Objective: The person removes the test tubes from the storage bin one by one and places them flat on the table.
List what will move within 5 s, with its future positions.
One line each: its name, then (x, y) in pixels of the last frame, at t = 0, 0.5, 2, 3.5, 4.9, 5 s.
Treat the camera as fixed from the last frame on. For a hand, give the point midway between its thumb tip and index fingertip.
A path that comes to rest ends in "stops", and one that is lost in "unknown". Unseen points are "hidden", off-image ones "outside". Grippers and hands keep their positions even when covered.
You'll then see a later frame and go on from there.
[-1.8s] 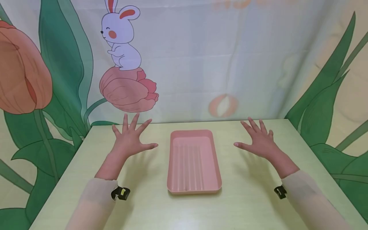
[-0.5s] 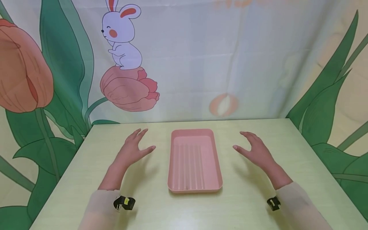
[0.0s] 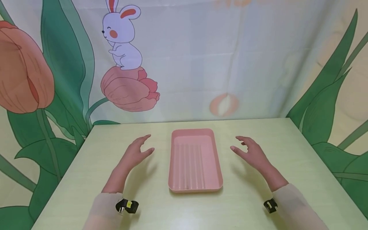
left hand: (151, 138) (158, 142) (164, 150) (169, 156) stops
right hand: (225, 139) (219, 140) (207, 136) (197, 142) (195, 150) (195, 151)

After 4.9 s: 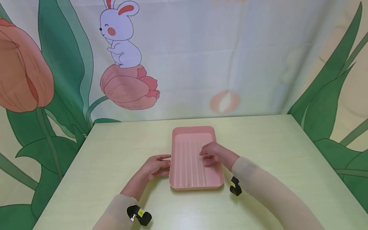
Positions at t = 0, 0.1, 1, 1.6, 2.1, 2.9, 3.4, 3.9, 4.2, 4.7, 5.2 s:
clear glass test tube: (202, 164) (202, 164) (202, 164) (202, 164) (203, 163) (202, 160) (204, 154) (205, 148) (208, 146) (215, 144) (225, 142)
right hand: (195, 148) (195, 148) (195, 150) (195, 149) (196, 147) (194, 142) (195, 137) (197, 133) (199, 132) (206, 126) (216, 125)

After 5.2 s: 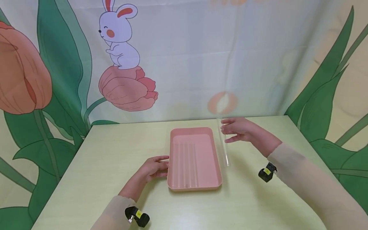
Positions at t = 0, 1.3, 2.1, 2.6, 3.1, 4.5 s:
clear glass test tube: (223, 141) (227, 150) (228, 157) (231, 161) stops
right hand: (214, 125) (216, 137) (217, 142) (219, 144) stops

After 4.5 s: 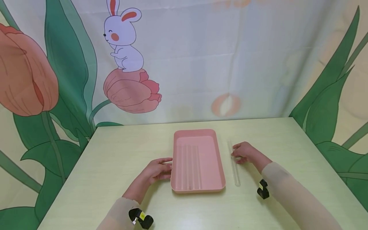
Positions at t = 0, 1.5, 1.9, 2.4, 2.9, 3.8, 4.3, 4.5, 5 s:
clear glass test tube: (234, 162) (224, 164) stops
right hand: (223, 148) (237, 134) (235, 127) (224, 123) (212, 125) (196, 132) (193, 139) (192, 141) (193, 144)

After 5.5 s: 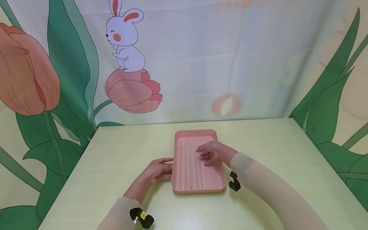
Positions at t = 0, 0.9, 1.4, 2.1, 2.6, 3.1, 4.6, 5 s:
clear glass test tube: (199, 167) (199, 167) (199, 166) (200, 166) (199, 164) (199, 159) (214, 149) (221, 148)
right hand: (193, 147) (192, 152) (192, 152) (192, 150) (192, 147) (191, 143) (205, 133) (211, 132)

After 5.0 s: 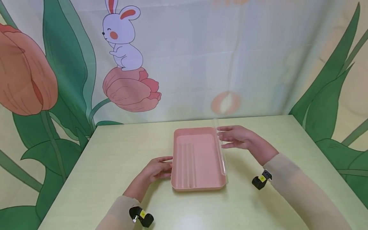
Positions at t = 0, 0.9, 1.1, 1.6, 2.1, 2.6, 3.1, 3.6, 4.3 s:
clear glass test tube: (220, 146) (230, 149) (231, 151) (230, 154) (229, 156) (228, 159) stops
right hand: (210, 130) (220, 134) (220, 135) (219, 138) (218, 140) (217, 143) stops

